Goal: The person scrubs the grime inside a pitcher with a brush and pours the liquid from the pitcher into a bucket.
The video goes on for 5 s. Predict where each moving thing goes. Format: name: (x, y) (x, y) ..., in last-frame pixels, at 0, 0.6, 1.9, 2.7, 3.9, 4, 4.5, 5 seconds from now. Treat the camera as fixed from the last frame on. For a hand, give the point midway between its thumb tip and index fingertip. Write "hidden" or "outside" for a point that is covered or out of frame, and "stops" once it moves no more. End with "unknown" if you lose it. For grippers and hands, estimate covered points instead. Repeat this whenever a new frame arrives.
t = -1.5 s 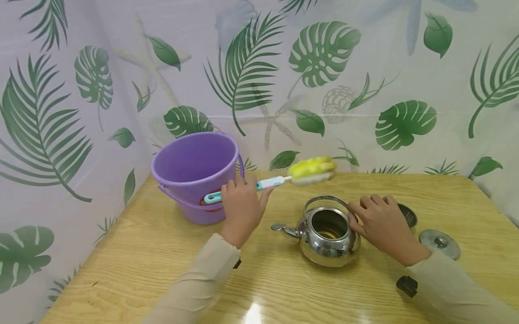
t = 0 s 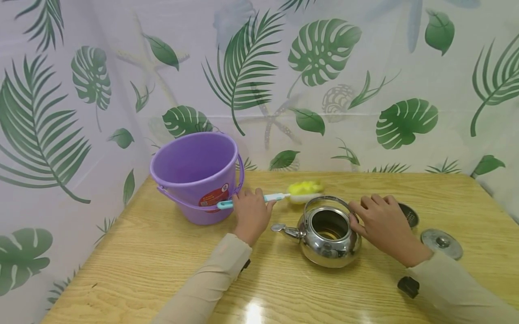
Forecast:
yellow sponge brush with blue handle: (271, 197) (271, 204) (270, 213) (264, 206) stops
left hand: (274, 197) (272, 205) (264, 215) (263, 210) (297, 214) (301, 217) (312, 233) (314, 235)
right hand: (354, 207) (354, 207) (353, 207) (354, 207) (349, 210) (349, 211) (349, 224) (350, 231)

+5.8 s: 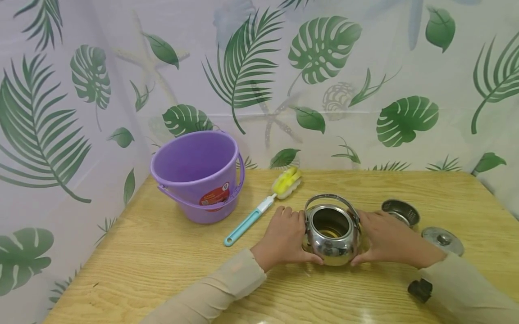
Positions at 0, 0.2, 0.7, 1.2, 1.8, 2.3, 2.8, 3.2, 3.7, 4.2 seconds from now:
stainless steel teapot pitcher: (331, 233) (331, 233) (331, 233) (331, 233) (327, 219) (307, 194) (280, 165) (255, 142) (225, 127) (204, 124)
left hand: (313, 234) (313, 233) (313, 234) (313, 234) (307, 222) (292, 200) (269, 176) (247, 156) (221, 144) (204, 137)
right hand: (351, 229) (351, 230) (352, 230) (350, 229) (345, 217) (327, 193) (305, 166) (283, 144) (253, 129) (235, 125)

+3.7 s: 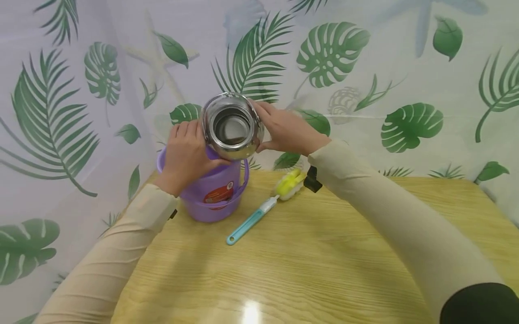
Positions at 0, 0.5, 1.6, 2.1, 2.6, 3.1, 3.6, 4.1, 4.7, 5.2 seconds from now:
stainless steel teapot pitcher: (233, 127) (212, 123) (204, 124) (203, 127) (202, 127) (200, 127) (199, 124) (197, 119) stops
left hand: (228, 144) (211, 136) (202, 136) (201, 137) (200, 136) (198, 135) (196, 133) (194, 127) stops
right hand: (260, 130) (242, 126) (234, 129) (230, 131) (228, 132) (226, 129) (226, 127) (224, 121) (223, 118) (225, 117)

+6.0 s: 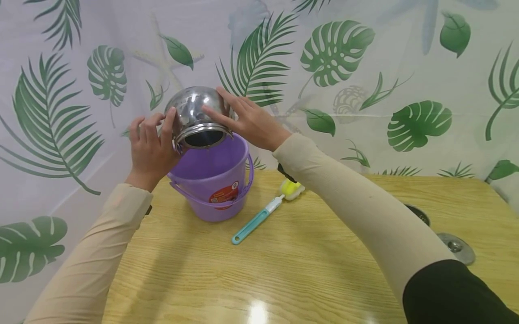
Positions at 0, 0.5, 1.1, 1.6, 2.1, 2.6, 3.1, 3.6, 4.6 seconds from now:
stainless steel teapot pitcher: (199, 118) (198, 122) (200, 124) (200, 125) (196, 121) (194, 118) (195, 116) (194, 119) (196, 136)
left hand: (195, 126) (196, 129) (197, 134) (190, 135) (188, 130) (186, 127) (188, 126) (188, 128) (193, 146)
right hand: (229, 119) (232, 123) (234, 127) (233, 128) (229, 126) (226, 121) (227, 122) (226, 124) (227, 140)

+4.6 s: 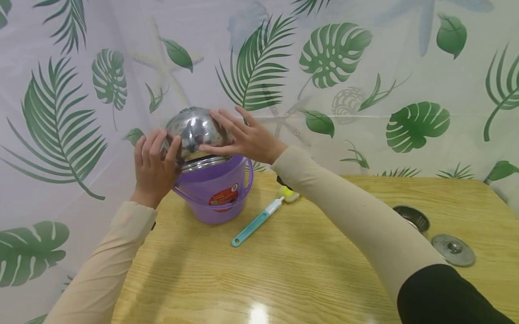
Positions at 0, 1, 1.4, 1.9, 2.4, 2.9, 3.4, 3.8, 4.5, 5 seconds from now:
stainless steel teapot pitcher: (196, 137) (191, 121) (191, 117) (190, 115) (190, 115) (191, 113) (195, 119) (203, 134) (236, 136) (311, 173)
left hand: (193, 147) (188, 130) (187, 127) (185, 124) (184, 124) (185, 122) (190, 125) (201, 138) (230, 143) (302, 175)
right hand: (226, 141) (220, 125) (221, 120) stops

